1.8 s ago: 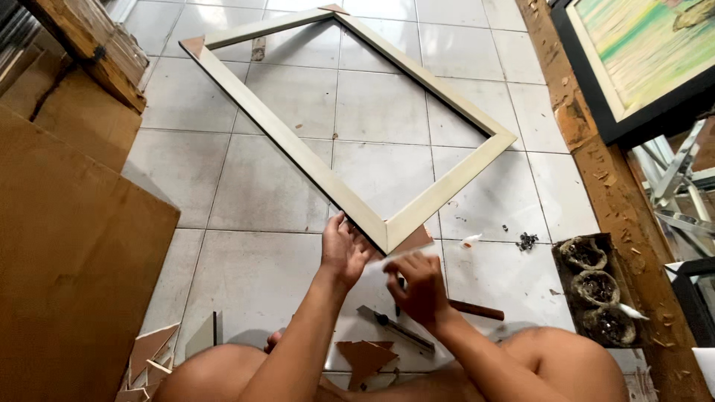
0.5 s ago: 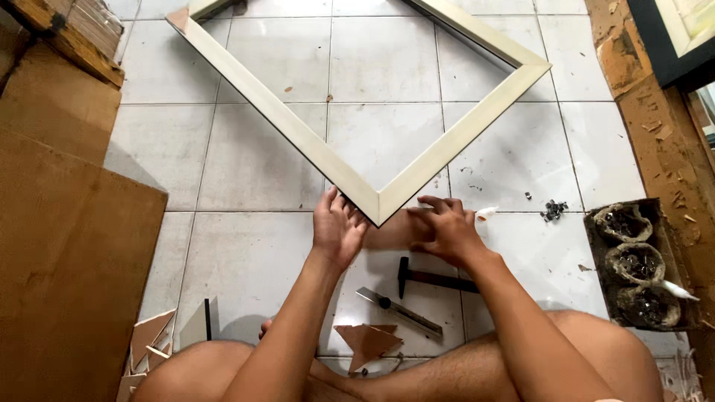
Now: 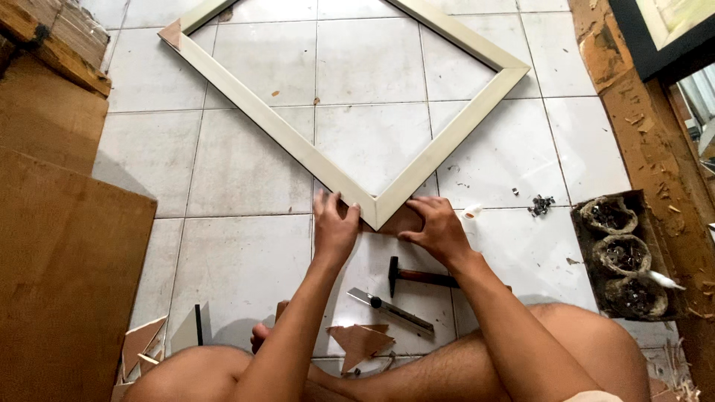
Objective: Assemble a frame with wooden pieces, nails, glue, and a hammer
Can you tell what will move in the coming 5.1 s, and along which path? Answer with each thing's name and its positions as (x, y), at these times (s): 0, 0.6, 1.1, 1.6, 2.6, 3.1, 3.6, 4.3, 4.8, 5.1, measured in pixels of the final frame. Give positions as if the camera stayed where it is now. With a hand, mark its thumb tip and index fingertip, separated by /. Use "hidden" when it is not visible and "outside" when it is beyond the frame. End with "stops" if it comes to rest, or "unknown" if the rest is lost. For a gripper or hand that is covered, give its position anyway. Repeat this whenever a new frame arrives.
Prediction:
small metal V-nail: hidden hidden hidden hidden (534, 206) (418, 202) (387, 222) (393, 215) (396, 210) (398, 208)
left hand: (358, 206)/(340, 194) (375, 263)/(353, 228) (388, 267)/(378, 224) (387, 271)/(381, 230) (390, 257)/(389, 219) (386, 250)/(383, 224) (390, 226)/(388, 222) (329, 192)/(324, 192) (350, 222)/(348, 210) (360, 257)/(377, 226)
right hand: (399, 234)/(407, 203) (407, 236)/(411, 211) (547, 192)/(546, 185) (535, 215)/(532, 208) (531, 200)/(539, 195) (413, 198)/(418, 192) (390, 218)/(385, 227) (258, 312)/(256, 296) (396, 225)/(389, 218) (399, 209)/(400, 204)

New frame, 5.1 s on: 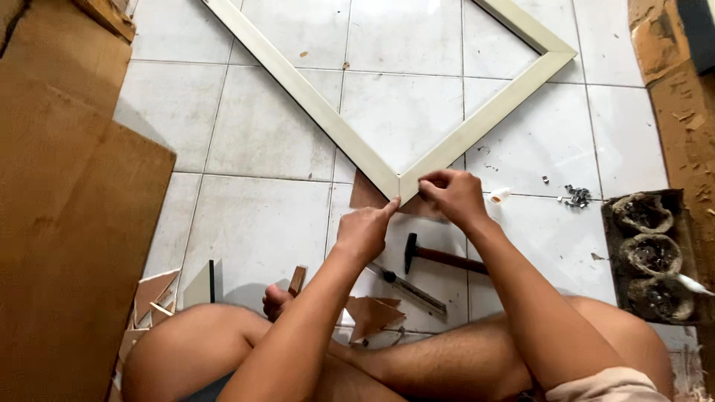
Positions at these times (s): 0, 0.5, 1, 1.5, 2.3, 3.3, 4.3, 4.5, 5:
hammer with wooden handle: (454, 260) (454, 260) (454, 260) (454, 260) (454, 260) (454, 260) (454, 260) (454, 260) (450, 211)
small metal V-nail: (420, 183) (398, 180) (398, 180) (402, 176) (398, 178) (400, 175) (400, 177) stops
right hand: (420, 185)/(422, 179) (403, 180)/(403, 176) (401, 186)/(401, 179) (408, 169)/(410, 167) (406, 177)/(401, 175) (406, 170)/(404, 166) (410, 176)/(426, 138) (415, 199)/(423, 186) (442, 225)/(443, 204)

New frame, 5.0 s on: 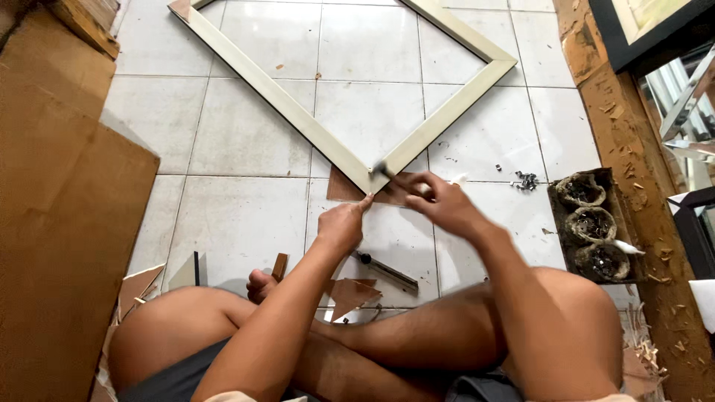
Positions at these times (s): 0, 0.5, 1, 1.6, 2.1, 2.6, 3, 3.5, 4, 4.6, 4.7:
hammer with wooden handle: (413, 190) (388, 188) (397, 179) (405, 187) (403, 191) (394, 187) (392, 186) (390, 190) (388, 192) (391, 184) (387, 193)
left hand: (352, 222)/(371, 197) (354, 220)/(371, 197) (354, 219)/(371, 198) (344, 226)/(357, 204) (341, 227)/(357, 208) (350, 229)/(369, 198) stops
right hand: (405, 199)/(406, 183) (385, 194)/(376, 163) (394, 188)/(385, 152) (406, 201)/(407, 170) (404, 206)/(405, 182) (393, 204)/(387, 166) (394, 199)/(383, 162) (386, 201)/(377, 173) (386, 204)/(379, 175) (387, 195)/(383, 161) (386, 199)/(379, 168)

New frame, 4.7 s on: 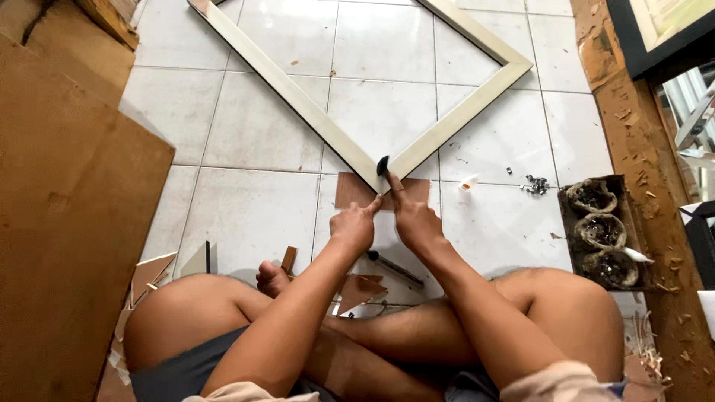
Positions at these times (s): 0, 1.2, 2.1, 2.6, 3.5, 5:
hammer with wooden handle: (398, 190) (403, 246) stops
small metal V-nail: hidden (384, 186) (385, 172) (396, 175) (384, 174) (386, 177)
left hand: (363, 222)/(379, 196) (382, 190)/(376, 171) (371, 213)/(382, 193) (372, 215)/(383, 193) (374, 216)/(382, 194) (372, 213)/(377, 196)
right hand: (397, 196)/(392, 165) (384, 180)/(381, 170) (387, 174)/(384, 170) (400, 177)/(397, 168) (386, 176)/(385, 171) (387, 179)/(387, 175)

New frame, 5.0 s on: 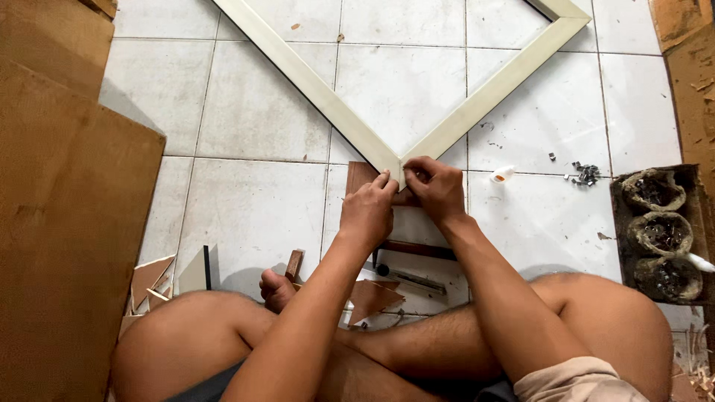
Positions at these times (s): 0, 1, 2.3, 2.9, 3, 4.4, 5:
hammer with wooden handle: (422, 250) (422, 250) (430, 187) (415, 195) (421, 195) (412, 207) (412, 207)
small metal V-nail: hidden hidden hidden hidden hidden (569, 176) (544, 136)
left hand: (387, 210)/(393, 192) (386, 208)/(392, 194) (380, 224)/(397, 190) (379, 224)/(397, 191) (381, 226)/(398, 190) (414, 227)/(417, 183) (397, 211)/(399, 198)
right hand: (405, 172)/(405, 167) (414, 168)/(420, 168) (431, 205)/(415, 164) (417, 208)/(404, 171) (418, 210)/(406, 167) (571, 177)/(572, 169) (548, 136)/(551, 134)

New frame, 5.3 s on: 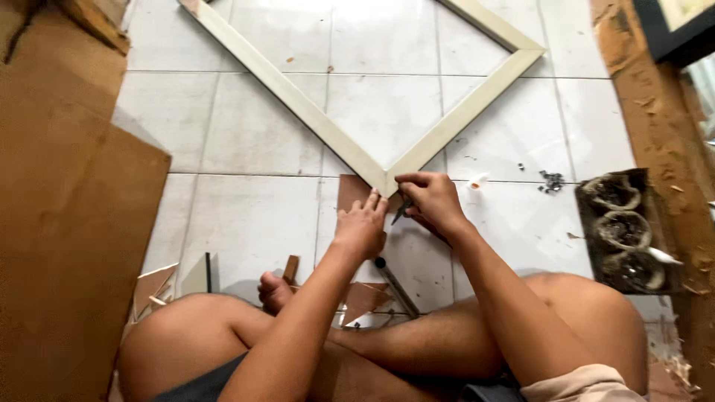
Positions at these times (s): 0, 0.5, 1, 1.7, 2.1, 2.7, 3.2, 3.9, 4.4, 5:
small metal V-nail: (398, 182) (384, 184) (388, 188) (385, 187) (382, 188) (385, 187) (386, 181) (387, 183) (384, 182) (384, 188)
left hand: (382, 234)/(384, 200) (380, 249)/(381, 202) stops
right hand: (404, 187)/(396, 176) (388, 187)/(385, 183) (391, 192)/(391, 185) (387, 190)/(386, 183) (386, 193)/(383, 183) (388, 192)/(386, 179) (387, 182)/(386, 176) (386, 183)/(388, 174) (387, 186)/(382, 177) (389, 188)/(392, 151)

